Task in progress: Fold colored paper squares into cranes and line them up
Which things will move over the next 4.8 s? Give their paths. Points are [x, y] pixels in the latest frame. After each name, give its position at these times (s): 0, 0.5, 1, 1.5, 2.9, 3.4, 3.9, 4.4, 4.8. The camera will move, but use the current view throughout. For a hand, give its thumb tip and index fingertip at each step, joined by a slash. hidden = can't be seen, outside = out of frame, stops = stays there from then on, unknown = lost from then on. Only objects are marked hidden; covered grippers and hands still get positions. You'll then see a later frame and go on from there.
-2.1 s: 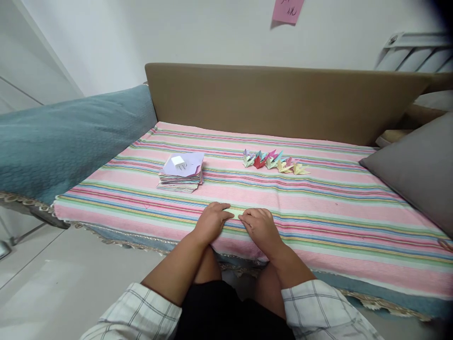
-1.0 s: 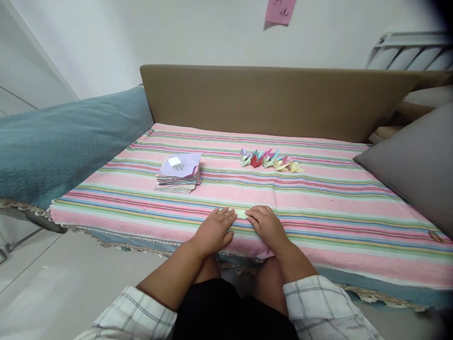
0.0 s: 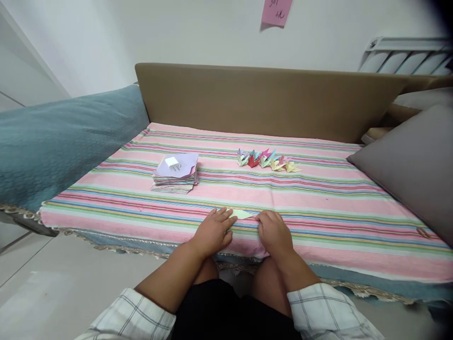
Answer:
light green origami paper: [241, 214] [235, 214] [233, 212] [233, 212] [238, 202] [235, 208] stops
left hand: [229, 233]/[238, 219] [231, 231]/[237, 218] [230, 217]/[231, 216] [230, 216]/[232, 215] [237, 208]/[238, 205] [237, 208]/[231, 212] [237, 208]/[237, 213] stops
right hand: [263, 220]/[254, 219] [239, 229]/[234, 217] [236, 218]/[235, 217] [236, 215]/[236, 216] [241, 206]/[236, 204] [238, 209]/[233, 206] [237, 209]/[235, 208] stops

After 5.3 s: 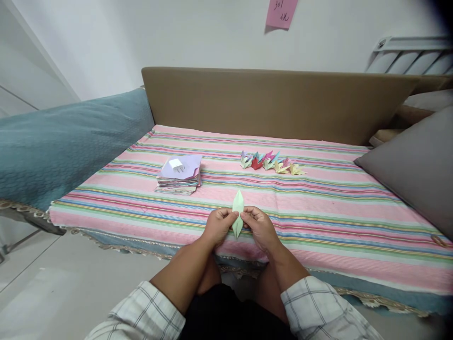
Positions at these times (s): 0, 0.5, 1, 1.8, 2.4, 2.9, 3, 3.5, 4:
light green origami paper: [238, 213] [241, 217] [242, 220] [244, 219] [247, 214] [253, 212] [254, 212] [243, 205] [239, 218]
left hand: [240, 212]/[239, 219] [244, 216]/[241, 221] [248, 221]/[240, 227] [250, 224]/[240, 227] [250, 224]/[244, 226] [247, 233]/[240, 234] [244, 226]/[240, 227] [242, 210]/[237, 205] [233, 214]/[239, 214]
right hand: [242, 214]/[240, 213] [243, 211]/[247, 221] [241, 210]/[238, 210] [251, 200]/[245, 200] [247, 203]/[247, 209] [257, 199]/[256, 203] [259, 199]/[257, 203] [244, 209]/[244, 207] [247, 218]/[241, 220]

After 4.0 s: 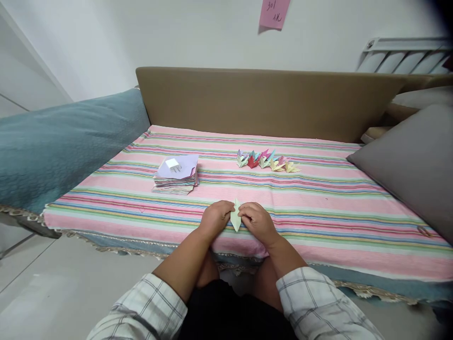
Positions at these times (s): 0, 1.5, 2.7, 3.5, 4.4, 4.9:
left hand: [230, 212]/[236, 212] [234, 221]/[235, 220] [234, 217]/[232, 221] [234, 219]/[231, 221] [234, 216]/[232, 218] [235, 217]/[237, 210]

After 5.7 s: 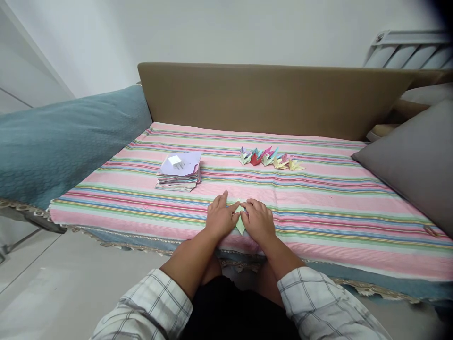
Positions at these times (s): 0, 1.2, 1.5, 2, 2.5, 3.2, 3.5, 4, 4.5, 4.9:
left hand: [238, 214]/[239, 203] [236, 216]/[236, 209] [238, 216]/[241, 214] [236, 215]/[237, 204] [238, 211]/[230, 195] [242, 219]/[237, 198] [245, 218]/[239, 198] [244, 219]/[239, 198] [243, 214]/[232, 195] [240, 211]/[233, 207]
right hand: [243, 212]/[241, 204] [245, 209]/[243, 210] [245, 210]/[244, 202] [245, 210]/[242, 202] [242, 209]/[244, 199] [248, 203]/[246, 213] [249, 201]/[248, 212] [242, 205]/[238, 208] [250, 202]/[245, 205] [243, 206]/[242, 210]

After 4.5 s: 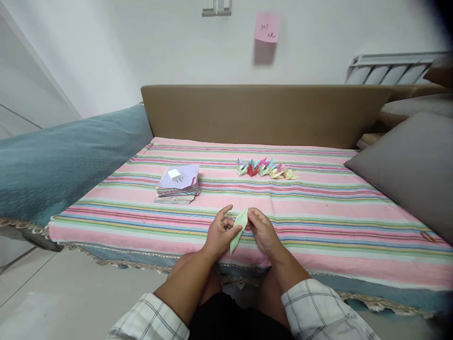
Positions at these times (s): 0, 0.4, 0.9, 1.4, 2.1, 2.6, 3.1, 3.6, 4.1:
light green origami paper: [239, 228] [237, 224] [238, 215] [236, 221] [240, 233] [240, 234] [240, 232] [238, 222] [238, 221]
left hand: [242, 226]/[231, 207] [238, 222]/[231, 219] [238, 223]/[239, 217] [234, 217]/[237, 224] [235, 225]/[235, 224] [236, 229]/[239, 229] [237, 244]/[240, 229] [240, 232]/[238, 231] [238, 230]/[235, 230]
right hand: [248, 213]/[244, 217] [242, 218]/[241, 222] [243, 217]/[239, 217] [239, 220]/[238, 216] [242, 226]/[239, 226] [247, 231]/[240, 229] [248, 232]/[240, 228] [243, 232]/[242, 231] [242, 231]/[243, 230]

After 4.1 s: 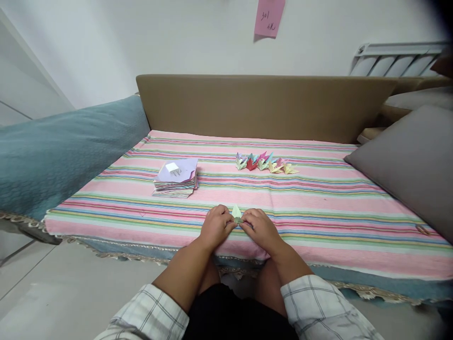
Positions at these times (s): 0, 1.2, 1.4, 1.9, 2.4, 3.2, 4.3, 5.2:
left hand: [236, 224]/[233, 224] [234, 217]/[231, 223] [235, 219]/[231, 222] [235, 220]/[234, 214] [236, 220]/[235, 215] [234, 216]/[234, 218] [235, 222]/[237, 218] [236, 222]/[238, 219]
right hand: [241, 224]/[241, 224] [241, 217]/[242, 223] [241, 217]/[243, 221] [241, 218]/[239, 216] [241, 218]/[237, 213] [241, 219]/[240, 218] [242, 219]/[239, 216] [245, 216]/[237, 204]

